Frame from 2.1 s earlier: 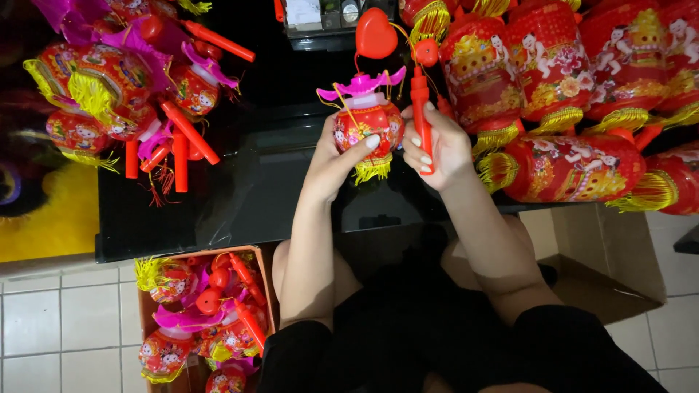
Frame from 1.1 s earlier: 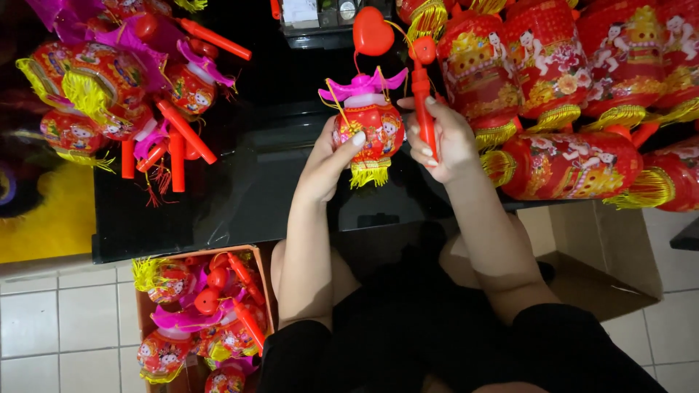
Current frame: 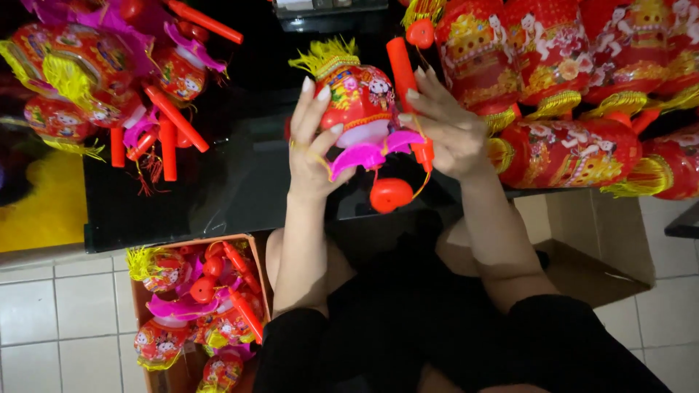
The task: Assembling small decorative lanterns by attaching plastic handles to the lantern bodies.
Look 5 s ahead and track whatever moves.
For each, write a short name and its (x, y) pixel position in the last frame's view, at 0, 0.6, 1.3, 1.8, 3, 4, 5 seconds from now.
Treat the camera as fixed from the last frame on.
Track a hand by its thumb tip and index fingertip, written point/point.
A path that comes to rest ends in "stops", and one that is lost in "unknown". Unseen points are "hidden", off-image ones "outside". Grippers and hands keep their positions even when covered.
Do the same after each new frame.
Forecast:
small round red lantern with pink roof and yellow tassel: (356, 104) (355, 116) (315, 154) (296, 149) stops
red plastic lantern handle tube: (406, 87) (400, 99) (403, 123) (396, 116) (386, 108) (382, 105) (381, 104)
left hand: (357, 170)/(339, 129) (354, 183)/(328, 127) (328, 138)/(290, 142) (391, 123)/(393, 114) (345, 98)/(351, 85) (340, 98)/(345, 85) (331, 96)/(337, 90)
right hand: (427, 132)/(402, 119) (397, 152)/(409, 116) (394, 107)/(389, 110) (399, 105)/(387, 116) (392, 115)/(396, 107) (404, 108)/(397, 93) (395, 113)/(394, 94)

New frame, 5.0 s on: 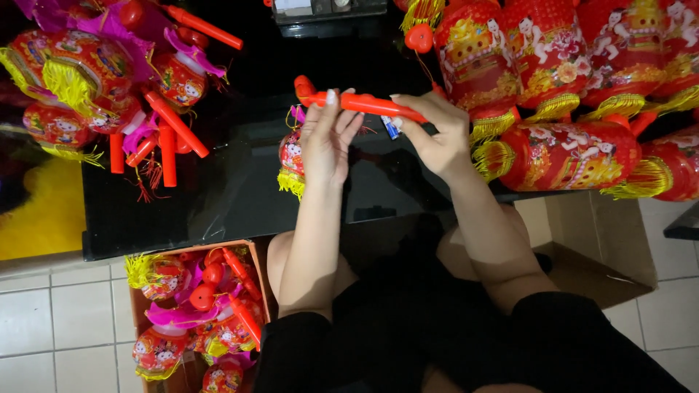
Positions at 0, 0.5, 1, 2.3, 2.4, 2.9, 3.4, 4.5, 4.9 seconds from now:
red plastic lantern handle tube: (382, 107) (343, 119) (354, 122) (377, 118) (382, 132) (390, 140) stops
blue and white AA battery: (395, 126) hidden hidden (417, 98) (421, 94) (414, 96) (416, 97) hidden hidden
blue and white AA battery: (390, 128) (388, 126) (387, 124) (430, 90) (434, 91) (438, 88) (443, 89) (421, 105) (415, 91)
left hand: (333, 99)/(339, 93) (344, 101)/(333, 109) (357, 101)/(347, 110) (385, 120)/(377, 121) (395, 123)/(394, 118) (405, 136)/(397, 125) (404, 136)/(375, 137) stops
right hand: (396, 116)/(395, 97) (361, 146)/(360, 124) (383, 141)/(384, 108) (415, 85)/(411, 78) (422, 83)/(423, 70) (423, 82)/(428, 79) (427, 85)/(428, 80) (405, 99)/(403, 104) (416, 93)/(406, 75)

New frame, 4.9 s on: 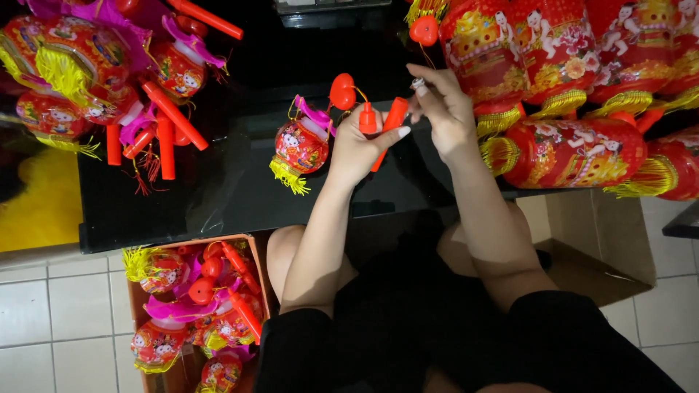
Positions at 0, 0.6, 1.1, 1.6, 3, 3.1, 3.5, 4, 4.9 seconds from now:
red plastic lantern handle tube: (388, 134) (390, 137) (389, 137) (391, 139) (396, 131) (397, 131) (386, 130) (414, 118) (394, 118)
blue and white AA battery: (419, 85) (421, 99) (411, 118) (423, 96) (415, 101) (416, 104) (394, 97) hidden hidden
left hand: (405, 130)/(374, 134) (409, 136)/(379, 135) (408, 133)/(376, 137) (411, 139)/(384, 134) (409, 137)/(395, 130) (410, 139)/(398, 129) (399, 128)/(388, 122) (346, 94)/(367, 90) (380, 108)/(369, 82)
right hand: (420, 88)/(411, 69) (429, 82)/(435, 76) (409, 96)/(411, 92) (441, 79)/(443, 75) (424, 89)/(433, 87) (421, 91)/(429, 90) (390, 117)/(386, 92) (421, 89)/(401, 79) (386, 123)/(395, 109)

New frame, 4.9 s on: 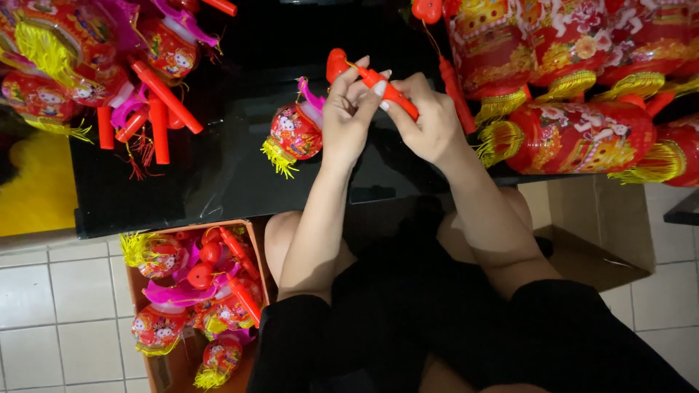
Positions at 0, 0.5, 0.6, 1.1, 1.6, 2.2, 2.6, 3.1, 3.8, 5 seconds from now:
small round red lantern with pink roof and yellow tassel: (297, 130) (297, 130) (297, 130) (297, 130) (297, 130) (297, 130) (297, 130) (297, 130) (297, 130) (378, 105)
red plastic lantern handle tube: (395, 98) (397, 102) (398, 99) (399, 98) (398, 102) (394, 100) (387, 100) (402, 114) (404, 120) (431, 91)
left hand: (381, 87)/(369, 60) (380, 88)/(371, 62) (378, 89)/(370, 63) (376, 81)/(364, 61) (378, 83)/(367, 58) (383, 84)/(370, 61) (374, 83)/(363, 60) (379, 84)/(367, 59) (380, 96)/(375, 67) (396, 129)/(357, 91)
right hand: (387, 104)/(396, 89) (384, 116)/(390, 99) (391, 107)/(386, 89) (390, 104)/(387, 88) (394, 104)/(393, 94) (393, 97)/(390, 95) (374, 117)/(386, 88) (397, 91)/(385, 100) (403, 92)/(382, 114) (437, 68)/(412, 90)

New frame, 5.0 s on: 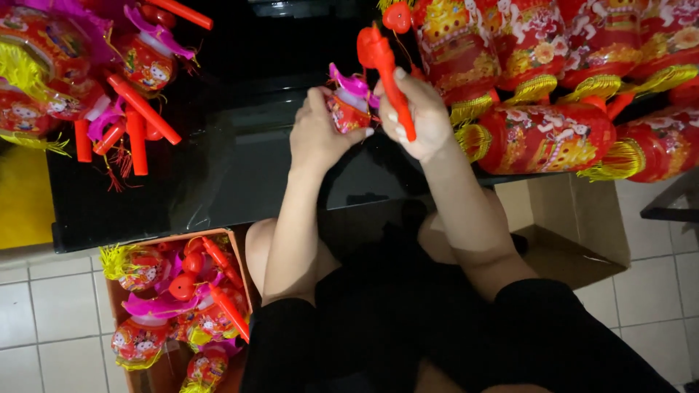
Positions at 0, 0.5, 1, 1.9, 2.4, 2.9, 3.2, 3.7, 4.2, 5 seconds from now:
small round red lantern with pink roof and yellow tassel: (347, 111) (346, 106) (361, 110) (352, 110) (358, 110) (360, 114) (355, 113) (345, 105) (349, 111) (322, 99)
red plastic lantern handle tube: (396, 96) (396, 93) (406, 90) (407, 88) (406, 87) (407, 83) (402, 89) (402, 93) (402, 94) (388, 90)
left hand: (370, 134)/(331, 99) (327, 103)/(332, 86) (326, 100)/(352, 83) (342, 115)/(342, 89) (348, 108)/(351, 85) (346, 111)/(350, 87) (340, 110)/(344, 86) (345, 115)/(337, 81) (358, 124)/(348, 89) (310, 131)/(273, 95)
right hand: (400, 75)/(378, 96) (396, 76)/(379, 83) (412, 68)/(396, 65) (416, 63)/(390, 71) (418, 58)/(392, 71) (422, 60)/(393, 79) (411, 66)/(386, 79) (400, 78)/(404, 82) (402, 79)/(401, 77) (396, 159)/(405, 128)

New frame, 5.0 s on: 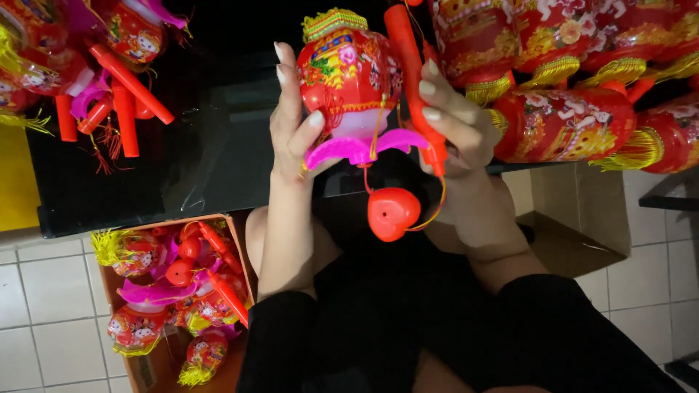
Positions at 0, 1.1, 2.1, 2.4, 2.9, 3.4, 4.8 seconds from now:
small round red lantern with pink roof and yellow tassel: (348, 82) (355, 69) (305, 105) stops
red plastic lantern handle tube: (413, 71) (416, 90) (403, 72) (396, 80) (394, 84) (393, 97) (395, 68)
left hand: (320, 115)/(281, 73) (309, 83)/(354, 75) (337, 83)/(333, 73) (378, 71)/(388, 59) (381, 75)/(389, 59) (372, 70)/(377, 53) (337, 59)/(348, 48)
right hand: (418, 149)/(429, 115) (425, 53)/(395, 51) (396, 78)/(397, 74) (397, 77)/(391, 97) (391, 83)/(388, 102) (384, 81)/(380, 99) (399, 74)/(408, 60)

